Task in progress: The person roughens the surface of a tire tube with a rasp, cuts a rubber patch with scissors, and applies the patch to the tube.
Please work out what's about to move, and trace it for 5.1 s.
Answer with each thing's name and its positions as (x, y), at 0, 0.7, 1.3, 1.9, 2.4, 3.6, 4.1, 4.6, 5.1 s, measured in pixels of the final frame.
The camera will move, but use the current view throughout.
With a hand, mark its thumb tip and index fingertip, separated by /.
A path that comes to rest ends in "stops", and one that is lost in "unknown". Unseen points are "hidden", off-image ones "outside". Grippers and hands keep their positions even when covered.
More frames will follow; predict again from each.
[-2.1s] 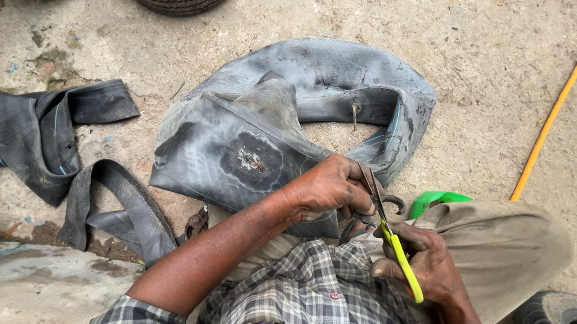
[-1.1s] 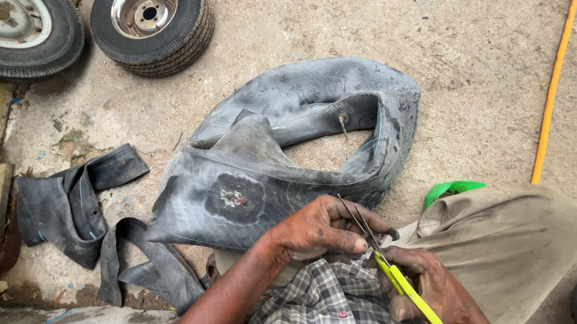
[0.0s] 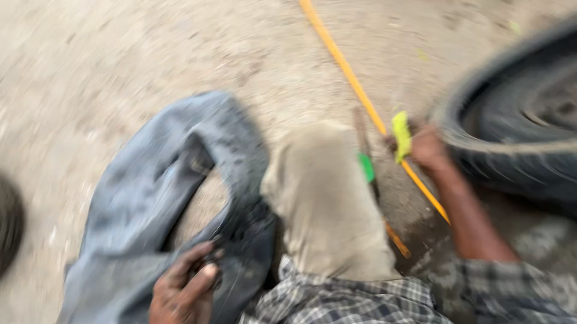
scissors with yellow-green handles: (400, 137) (388, 174) hidden hidden hidden hidden hidden hidden hidden
small black rubber strip: (216, 257) (240, 228) (269, 194) (205, 197) (92, 201) (190, 198) (177, 189) (112, 169) (184, 166)
left hand: (209, 266)/(211, 246) (329, 146)/(339, 129) (260, 198)/(256, 184) (189, 206)/(192, 198) (73, 212)/(84, 202) (169, 208)/(171, 189) (161, 193)/(167, 184) (70, 168)/(99, 159) (152, 152)/(167, 150)
right hand: (382, 141)/(389, 132) (380, 186)/(396, 169) (317, 179)/(312, 156) (218, 201)/(213, 188) (109, 200)/(124, 196) (206, 205)/(213, 206) (188, 199)/(193, 197) (124, 179)/(144, 179) (194, 170)/(199, 173)

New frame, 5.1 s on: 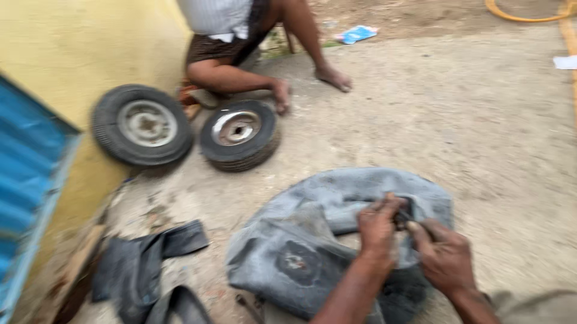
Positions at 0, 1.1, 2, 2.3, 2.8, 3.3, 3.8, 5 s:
small black rubber strip: (403, 218) (387, 243) (437, 206) (418, 228) (376, 244) (314, 267) (325, 278) (344, 252)
left hand: (391, 193)/(399, 200) (386, 250)/(386, 241) (431, 220)/(422, 231) (407, 233)/(404, 231) (363, 243)/(364, 243) (293, 250)/(289, 252) (260, 258)/(283, 248) (337, 250)/(342, 243)
right hand: (412, 226)/(410, 231) (404, 252)/(399, 240) (452, 187)/(446, 189) (443, 231)/(435, 213) (391, 256)/(393, 253) (328, 278)/(335, 285) (320, 284)/(327, 279) (348, 262)/(347, 251)

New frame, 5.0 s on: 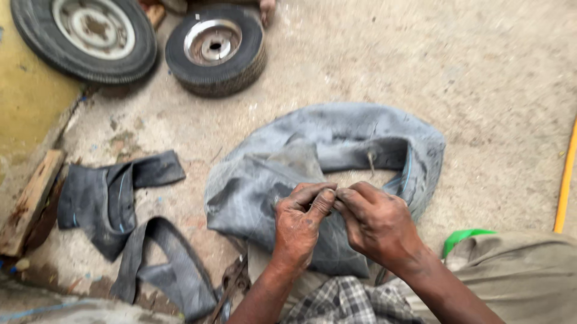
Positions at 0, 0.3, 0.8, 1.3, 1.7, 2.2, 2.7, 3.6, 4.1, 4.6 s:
small black rubber strip: (336, 195) (331, 135) (373, 168) (364, 186) (368, 176) (366, 157) (394, 182) (380, 194) (372, 193) (371, 170)
left hand: (329, 193)/(335, 186) (320, 125)/(327, 123) (355, 146)/(361, 145) (359, 173)/(363, 167) (361, 170)/(365, 167) (358, 136)/(367, 138) (386, 158)/(393, 160) (372, 193)/(379, 182) (366, 193)/(368, 186) (360, 161)/(341, 169)
right hand: (340, 206)/(340, 195) (337, 147)/(347, 155) (380, 187)/(370, 199) (365, 196)/(367, 189) (368, 188)/(369, 177) (373, 160)/(367, 160) (405, 198)/(394, 199) (395, 207)/(388, 197) (378, 198)/(378, 190) (380, 181)/(382, 191)

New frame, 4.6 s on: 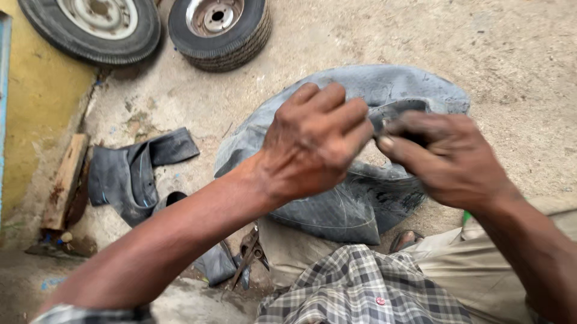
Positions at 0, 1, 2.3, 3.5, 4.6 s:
small black rubber strip: (378, 134) (360, 175) (365, 156) (302, 185) hidden
left hand: (365, 124)/(345, 134) (345, 167)/(351, 167) (264, 161)/(257, 145) (293, 186)/(288, 176) (283, 149)/(286, 155)
right hand: (389, 145)/(391, 157) (372, 190)/(366, 181) (369, 171)/(364, 160) (311, 194)/(309, 184) (316, 187)/(318, 187)

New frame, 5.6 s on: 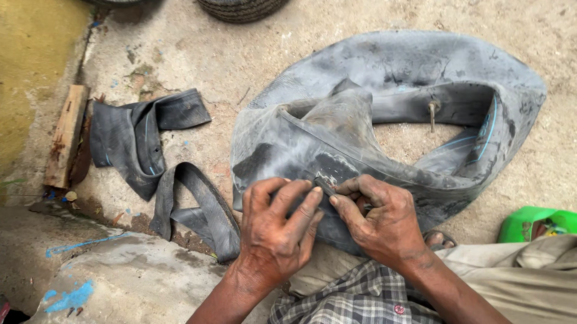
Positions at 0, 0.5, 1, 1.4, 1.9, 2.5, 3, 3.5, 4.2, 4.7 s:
small black rubber strip: (325, 186) (328, 194) (331, 194) (332, 195) (338, 193) (329, 190) (329, 188) (328, 186) (323, 188) hidden
left hand: (318, 214)/(317, 190) (323, 223)/(316, 189) (327, 225)/(318, 189) (328, 225)/(318, 188) (336, 236)/(332, 196) (331, 240)/(318, 191) (336, 250)/(331, 198) (340, 261)/(331, 202) (346, 263)/(334, 208) (346, 265)/(335, 214)
right hand: (335, 200)/(340, 193) (341, 214)/(347, 199) (337, 209)/(343, 194) (341, 203)/(348, 205) (353, 199)/(359, 193) (347, 215)/(339, 190) (348, 222)/(344, 191) (350, 217)/(338, 187) (356, 220)/(329, 186) (354, 225)/(329, 190)

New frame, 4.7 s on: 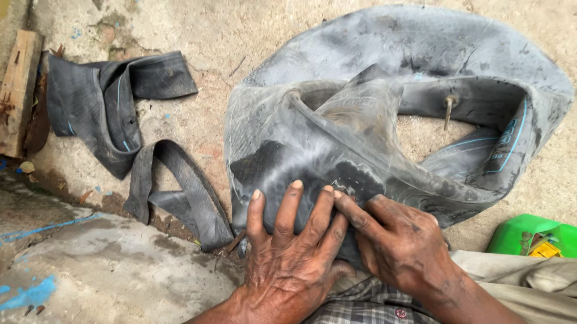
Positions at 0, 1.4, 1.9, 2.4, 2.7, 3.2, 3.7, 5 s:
small black rubber strip: hidden (380, 184) (350, 180) (347, 178) (347, 174) (343, 177) (354, 182) (353, 178)
left hand: (348, 273)/(342, 218) (350, 265)/(355, 203) (348, 259)/(355, 204) (350, 258)/(352, 203) (349, 256)/(352, 202) (349, 261)/(349, 203) (349, 261)/(353, 203) (342, 249)/(352, 199)
right hand: (361, 230)/(340, 193) (392, 196)/(388, 168) (363, 187)/(363, 173) (357, 194)/(352, 175) (360, 190)/(356, 172) (353, 196)/(345, 176) (373, 203)/(360, 179) (374, 201)/(359, 183)

